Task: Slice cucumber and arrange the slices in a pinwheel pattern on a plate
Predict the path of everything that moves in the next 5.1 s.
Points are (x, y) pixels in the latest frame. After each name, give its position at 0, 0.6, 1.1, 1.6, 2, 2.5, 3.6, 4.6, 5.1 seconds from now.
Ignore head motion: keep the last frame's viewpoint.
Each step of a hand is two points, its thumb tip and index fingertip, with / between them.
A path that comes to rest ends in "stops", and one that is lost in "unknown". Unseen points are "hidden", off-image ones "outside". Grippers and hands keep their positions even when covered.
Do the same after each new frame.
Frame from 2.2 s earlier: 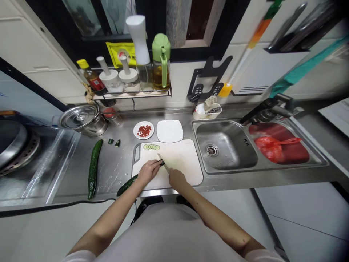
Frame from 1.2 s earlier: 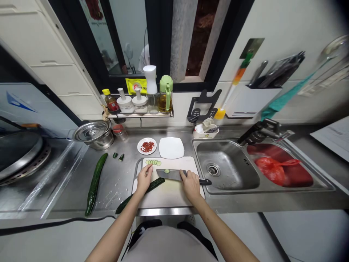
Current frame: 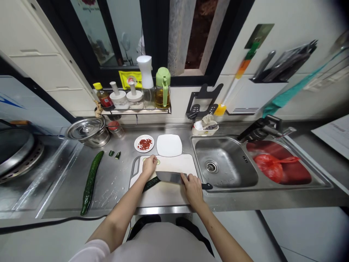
black-handled kitchen knife: (178, 178) (178, 178) (178, 178) (179, 175) (174, 181) (169, 182) (166, 183) stops
left hand: (156, 161)/(157, 160) (155, 163)/(159, 162) (155, 162)/(159, 161) (149, 168)/(150, 165) (156, 178)/(159, 176) stops
right hand: (185, 181)/(181, 173) (184, 180)/(181, 173) (184, 181)/(182, 174) (183, 180)/(181, 175) (175, 182)/(176, 184) (173, 186)/(172, 188) (170, 189)/(169, 190) stops

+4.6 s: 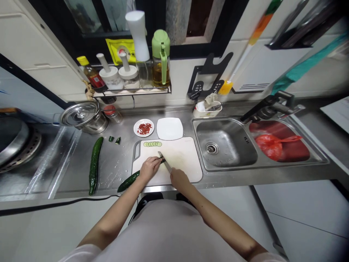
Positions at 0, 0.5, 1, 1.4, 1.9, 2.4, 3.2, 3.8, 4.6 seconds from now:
black-handled kitchen knife: (168, 167) (167, 166) (167, 166) (166, 165) (176, 160) (180, 163) (187, 166) (189, 163) (186, 160)
cucumber with cut end: (140, 173) (139, 173) (139, 173) (139, 173) (137, 177) (138, 176) (138, 176) (139, 175) (119, 160)
thin cucumber slice: hidden hidden hidden hidden hidden (167, 158) (162, 144) stops
left hand: (160, 162)/(163, 160) (160, 162)/(163, 160) (160, 162)/(162, 160) (160, 162)/(163, 160) (155, 158)/(157, 155) (167, 157)/(167, 156) (161, 142)/(161, 143) (155, 168)/(153, 161) (128, 154)/(125, 150)
right hand: (172, 172)/(172, 173) (172, 172)/(171, 172) (171, 172)/(170, 172) (171, 170)/(170, 170) (181, 164)/(180, 162) (184, 166)/(182, 158) (192, 171)/(190, 163) (191, 165)/(190, 162) (187, 162)/(188, 160)

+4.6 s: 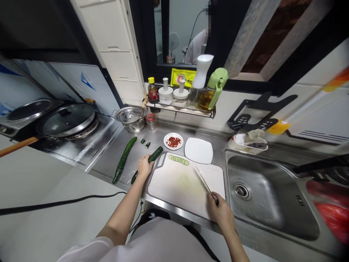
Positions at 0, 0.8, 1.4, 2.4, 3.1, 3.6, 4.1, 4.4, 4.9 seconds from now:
black-handled kitchen knife: (210, 192) (210, 190) (211, 191) (192, 193) (191, 192) stops
thin cucumber slice: (187, 163) (187, 163) (187, 164) (178, 175) stops
left hand: (152, 161)/(151, 156) (177, 164)/(177, 160) (186, 165)/(187, 165) (175, 172)/(174, 170) stops
right hand: (211, 195)/(212, 193) (213, 195)/(213, 197) (214, 195)/(214, 197) (197, 199)/(196, 199) (197, 198)/(195, 197) (198, 201)/(193, 197) (198, 200)/(193, 195) stops

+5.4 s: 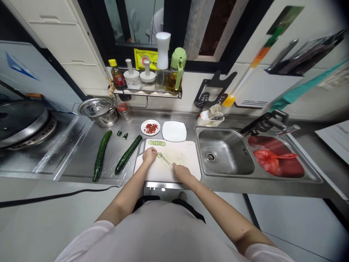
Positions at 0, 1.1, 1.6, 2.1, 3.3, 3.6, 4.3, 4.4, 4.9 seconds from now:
black-handled kitchen knife: (171, 166) (189, 167) (187, 164) (187, 164) (175, 167) (174, 167) stops
thin cucumber slice: (163, 143) (163, 143) (163, 143) (163, 144) (160, 155) stops
thin cucumber slice: (160, 155) (160, 154) (150, 148) stops
left hand: (157, 153)/(156, 152) (157, 153)/(158, 152) (147, 148)/(148, 147) (163, 144)/(164, 141) (156, 154)/(156, 154) stops
right hand: (178, 171)/(174, 168) (193, 171)/(192, 171) (191, 168)/(190, 167) (190, 169)/(189, 167) (178, 169)/(179, 170) (178, 169)/(178, 170) stops

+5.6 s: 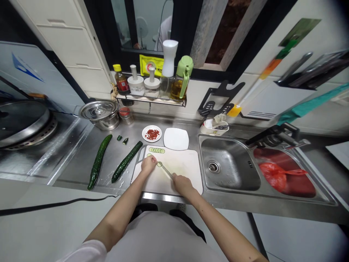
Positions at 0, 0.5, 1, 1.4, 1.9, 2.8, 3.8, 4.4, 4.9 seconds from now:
black-handled kitchen knife: (171, 176) (172, 176) (176, 180) (186, 174) (189, 173) (188, 172) (189, 173) (176, 179) (175, 178)
thin cucumber slice: (159, 164) (159, 163) (160, 164) (160, 164) (150, 156) hidden hidden (149, 155) (149, 155)
thin cucumber slice: (162, 151) (162, 151) (162, 151) (162, 151) (162, 151) (163, 150) (164, 155) (162, 164) (161, 165)
left hand: (156, 162)/(156, 161) (156, 162)/(156, 161) (158, 162)/(157, 161) (158, 163)/(159, 162) (148, 157)/(148, 155) (160, 150)/(161, 147) (162, 155)/(161, 155) (157, 163)/(158, 163) (158, 163)/(158, 163)
right hand: (178, 180)/(175, 178) (179, 181)/(175, 179) (182, 186)/(180, 185) (190, 178)/(190, 178) (191, 175)/(191, 176) (191, 176)/(191, 176) (191, 176)/(191, 176) (180, 182)/(180, 183) (180, 182)/(179, 183)

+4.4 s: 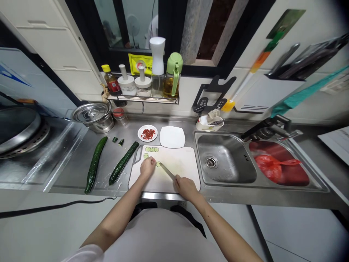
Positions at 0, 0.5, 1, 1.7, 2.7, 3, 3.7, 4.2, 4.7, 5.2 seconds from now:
black-handled kitchen knife: (173, 177) (172, 176) (171, 176) (171, 175) (173, 176) (177, 181) (187, 169) stops
thin cucumber slice: (158, 164) (158, 164) (158, 164) (159, 164) (158, 164) (159, 164) (159, 164) (151, 161) (146, 158) (147, 154)
left hand: (154, 163)/(155, 163) (155, 162)/(154, 162) (155, 162)/(155, 162) (155, 162)/(154, 162) (155, 162)/(154, 162) (156, 161)/(155, 162) (157, 163)/(158, 162) (150, 162)/(150, 161) (144, 158)/(145, 157) (148, 154)/(149, 152)
right hand: (177, 180)/(177, 181) (177, 180)/(177, 181) (178, 180)/(175, 179) (178, 179)/(175, 178) (181, 182)/(177, 180) (183, 184)/(181, 184) (189, 171)/(189, 171) stops

